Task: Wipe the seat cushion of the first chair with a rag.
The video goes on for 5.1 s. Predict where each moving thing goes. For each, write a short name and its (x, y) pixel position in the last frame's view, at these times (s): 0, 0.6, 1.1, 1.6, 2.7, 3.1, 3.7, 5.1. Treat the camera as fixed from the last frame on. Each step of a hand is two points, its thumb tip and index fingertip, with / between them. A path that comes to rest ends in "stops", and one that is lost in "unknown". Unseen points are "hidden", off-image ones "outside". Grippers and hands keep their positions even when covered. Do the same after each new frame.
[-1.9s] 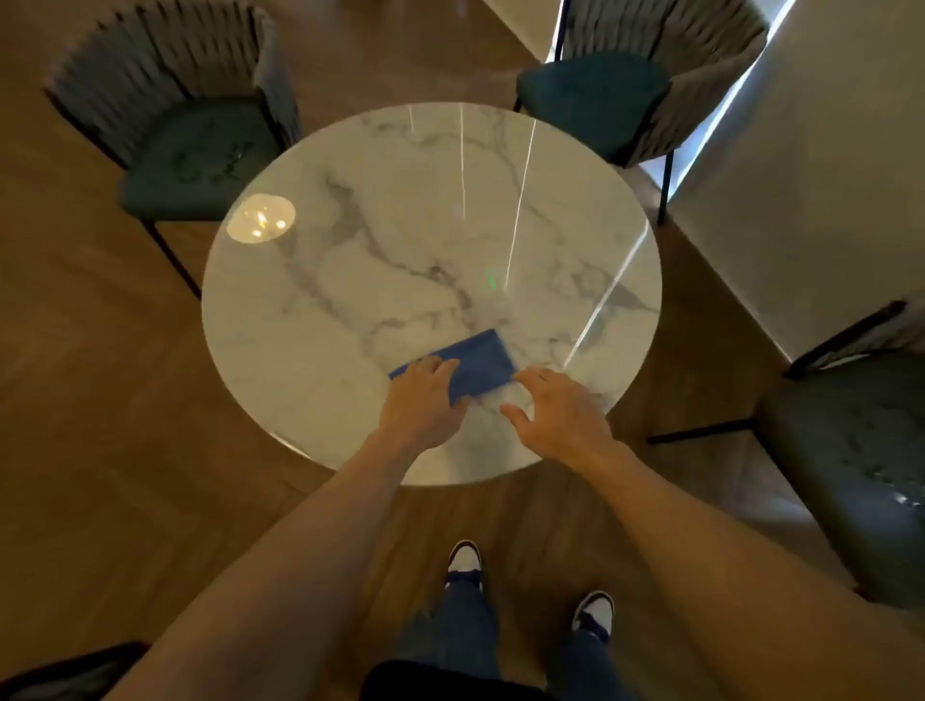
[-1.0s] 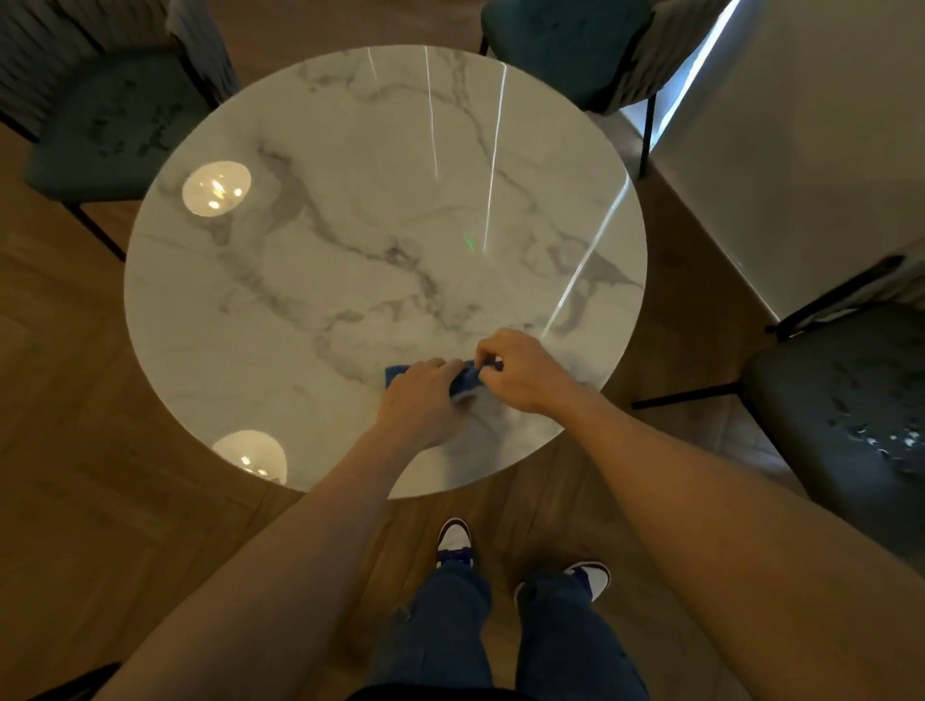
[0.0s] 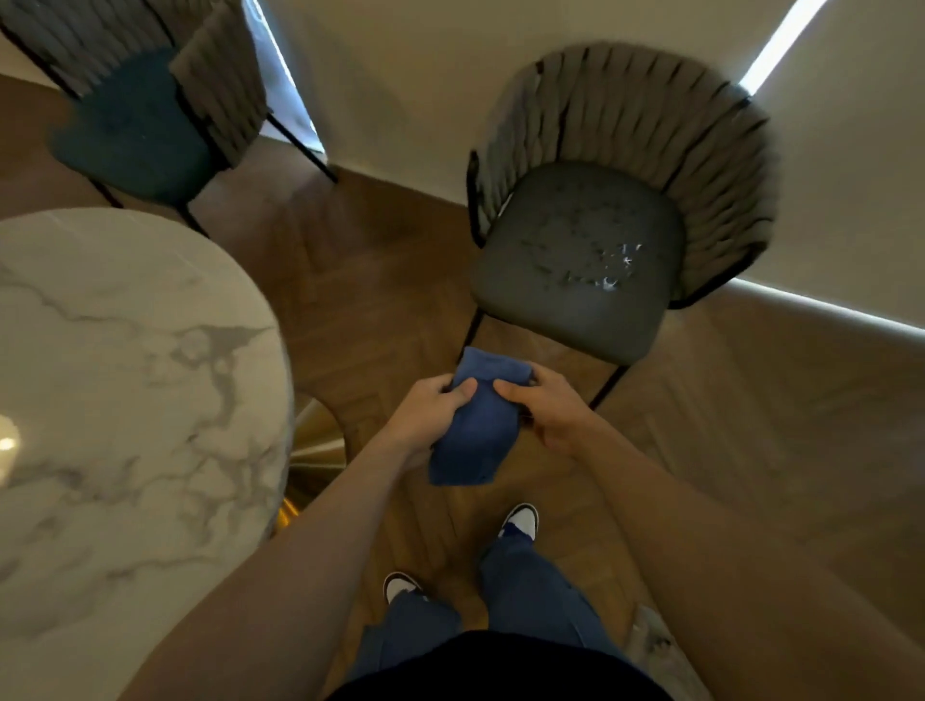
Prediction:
blue rag: (478, 416) (520, 324) (474, 264) (510, 278) (627, 325) (584, 306) (493, 262) (609, 284)
left hand: (476, 378)/(485, 388) (520, 310)/(513, 324) (467, 259)/(466, 268) (511, 287)/(511, 286) (635, 343)/(631, 325) (581, 306)/(586, 301) (493, 256)/(493, 248) (608, 287)/(614, 279)
right hand: (492, 382)/(493, 372) (599, 324)/(603, 330) (613, 303)/(618, 317) (637, 319)/(647, 324) (654, 336)/(653, 328) (645, 311)/(664, 318) (631, 290)/(667, 301) (651, 277)/(669, 299)

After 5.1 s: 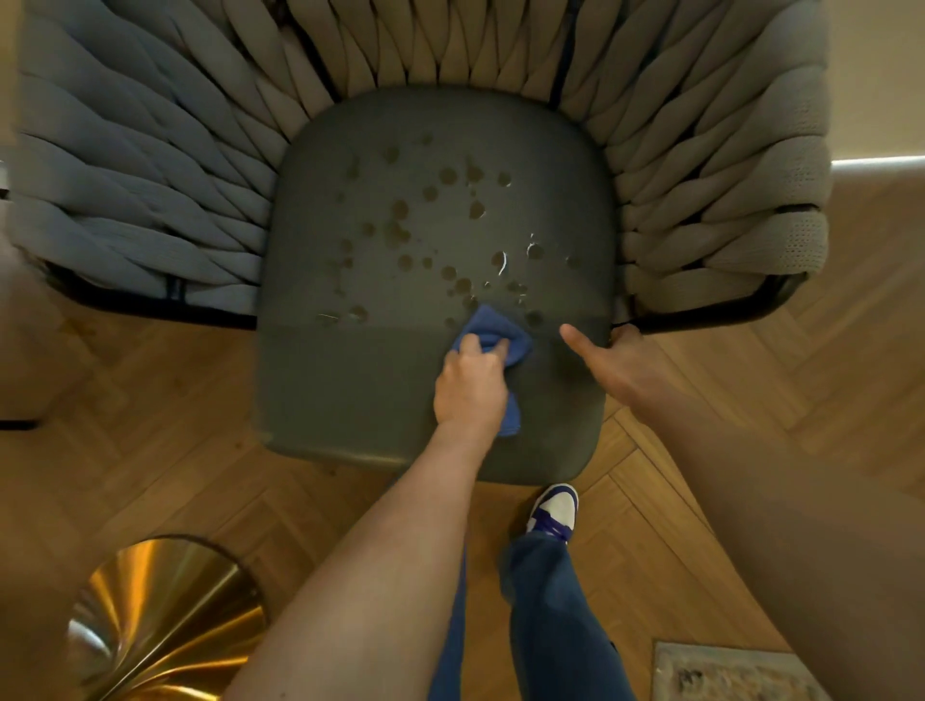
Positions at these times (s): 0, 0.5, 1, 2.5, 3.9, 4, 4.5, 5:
blue rag: (493, 358) (309, 322) (388, 304) (287, 267) (560, 250) (527, 248) (355, 228) (289, 211)
left hand: (492, 363)/(501, 333) (300, 319)/(309, 294) (395, 311)/(400, 286) (276, 269)/(287, 246) (567, 268)/(566, 260) (532, 257)/(535, 239) (345, 233)/(356, 207) (290, 210)/(291, 190)
right hand: (563, 326)/(607, 331) (530, 307)/(603, 292) (595, 244)/(600, 283) (529, 259)/(606, 247) (591, 207)/(610, 243) (580, 213)/(612, 242) (518, 210)/(603, 190) (535, 199)/(610, 189)

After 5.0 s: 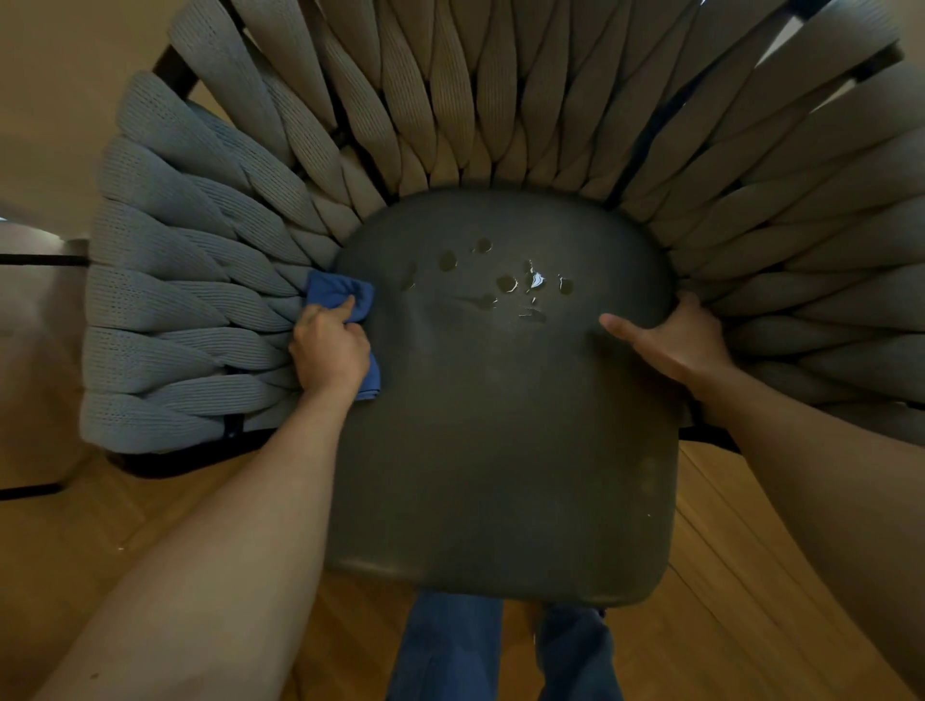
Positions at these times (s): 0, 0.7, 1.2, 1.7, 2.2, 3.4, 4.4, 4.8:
blue rag: (343, 321) (610, 326) (600, 325) (408, 275) (366, 259) (609, 231) (626, 470) outside
left hand: (344, 322)/(343, 297) (638, 350)/(644, 323) (632, 334)/(631, 325) (401, 278)/(407, 254) (364, 256)/(362, 235) (621, 236)/(625, 234) (647, 449)/(667, 442) (784, 693)/(804, 697)
right hand: (603, 314)/(676, 293) (671, 295)/(678, 306) (654, 289)/(673, 304) (588, 267)/(659, 242) (617, 225)/(650, 239) (665, 228)/(658, 245) (717, 399)/(696, 410) outside/(814, 674)

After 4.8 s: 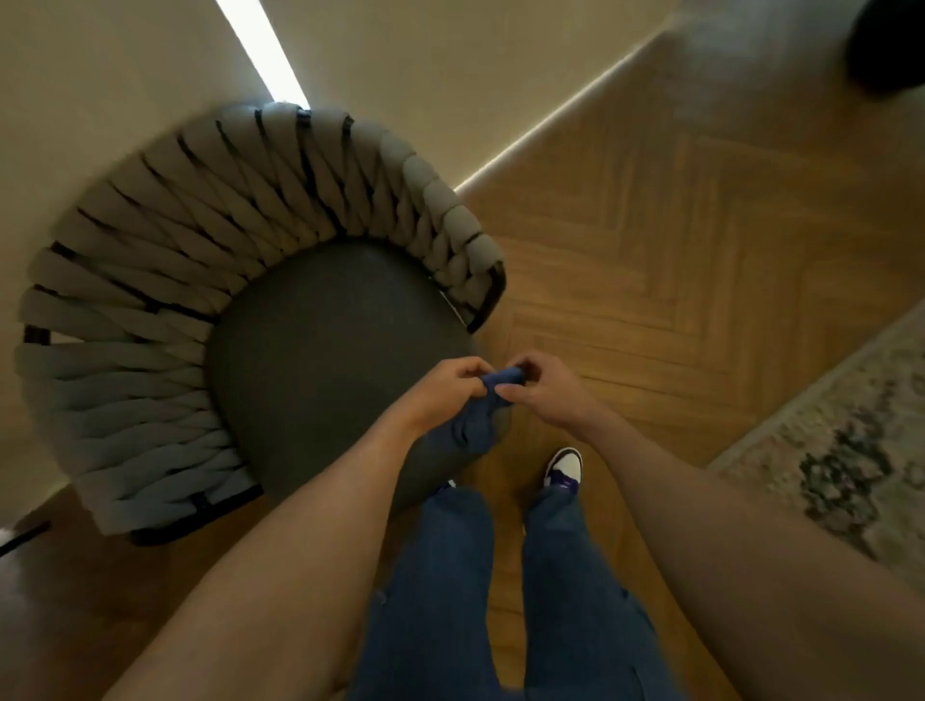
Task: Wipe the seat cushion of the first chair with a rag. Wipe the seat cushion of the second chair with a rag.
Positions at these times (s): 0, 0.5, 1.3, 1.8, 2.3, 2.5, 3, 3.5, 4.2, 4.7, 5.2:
blue rag: (481, 409) (716, 566) outside outside outside outside outside outside outside outside outside
left hand: (483, 391)/(498, 388) (709, 549)/(694, 548) outside outside outside outside outside outside outside outside outside
right hand: (495, 390)/(500, 377) (755, 556)/(786, 560) outside outside outside outside outside outside outside outside outside

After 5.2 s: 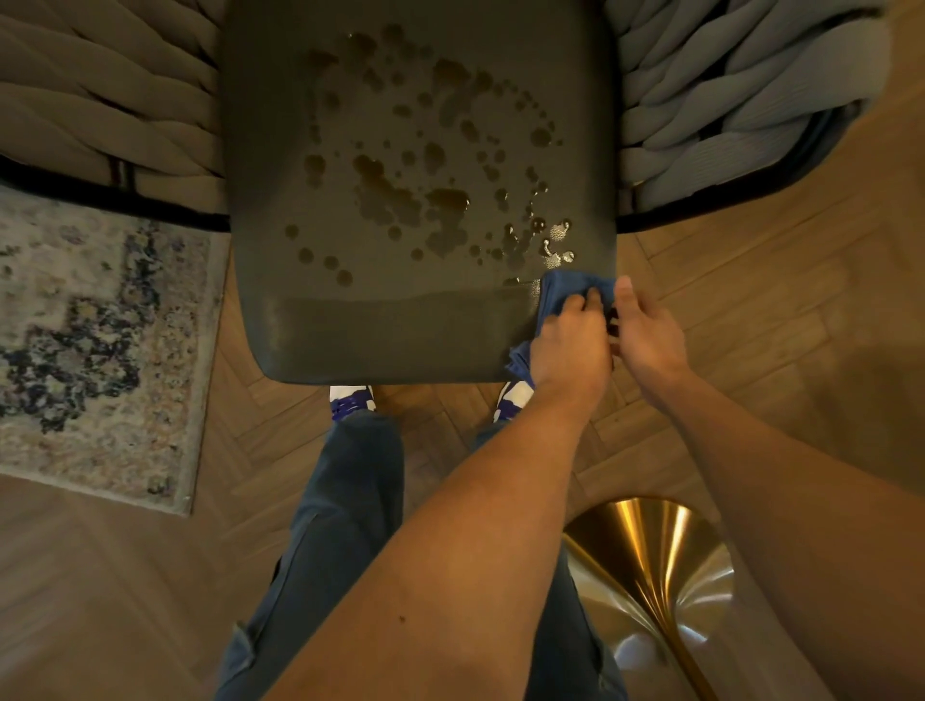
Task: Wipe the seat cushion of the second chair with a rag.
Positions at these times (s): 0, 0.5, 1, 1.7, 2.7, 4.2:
blue rag: (561, 311) (457, 299) (259, 276) (469, 255) (363, 252) (586, 206)
left hand: (596, 329)/(592, 287) (471, 316)/(476, 278) (263, 294)/(269, 277) (476, 265)/(484, 237) (342, 236)/(352, 206) (602, 212)/(600, 208)
right hand: (620, 271)/(599, 303) (555, 277)/(606, 257) (543, 246)/(594, 232) (630, 184)/(601, 241) (552, 221)/(606, 200) (618, 132)/(589, 190)

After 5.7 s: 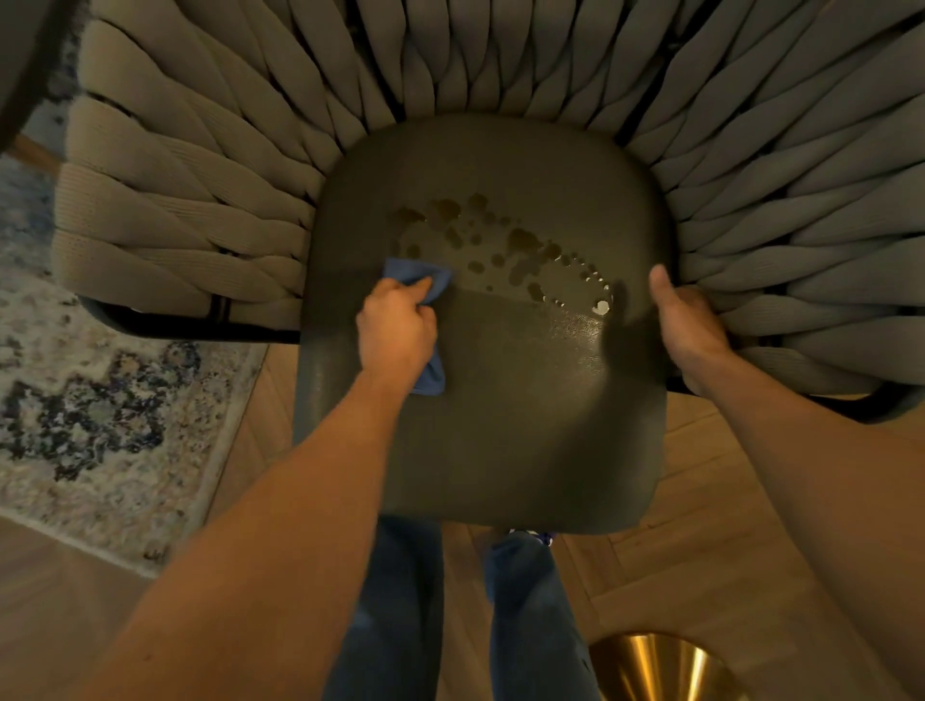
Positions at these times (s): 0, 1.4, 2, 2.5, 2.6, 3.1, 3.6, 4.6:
blue rag: (421, 315) (443, 305) (348, 283) (525, 256) (581, 263) (643, 287) (463, 258) (489, 208)
left hand: (421, 306)/(426, 279) (430, 290)/(443, 261) (335, 263)/(338, 240) (527, 256)/(534, 229) (582, 265)/(591, 238) (642, 270)/(644, 266) (451, 240)/(466, 214) (487, 194)/(495, 172)
right hand: (655, 263)/(660, 286) (605, 290)/(670, 276) (607, 296)/(673, 250) (698, 188)/(670, 236) (703, 194)/(669, 239) (668, 218)/(669, 245) (596, 240)/(663, 196) (680, 139)/(667, 192)

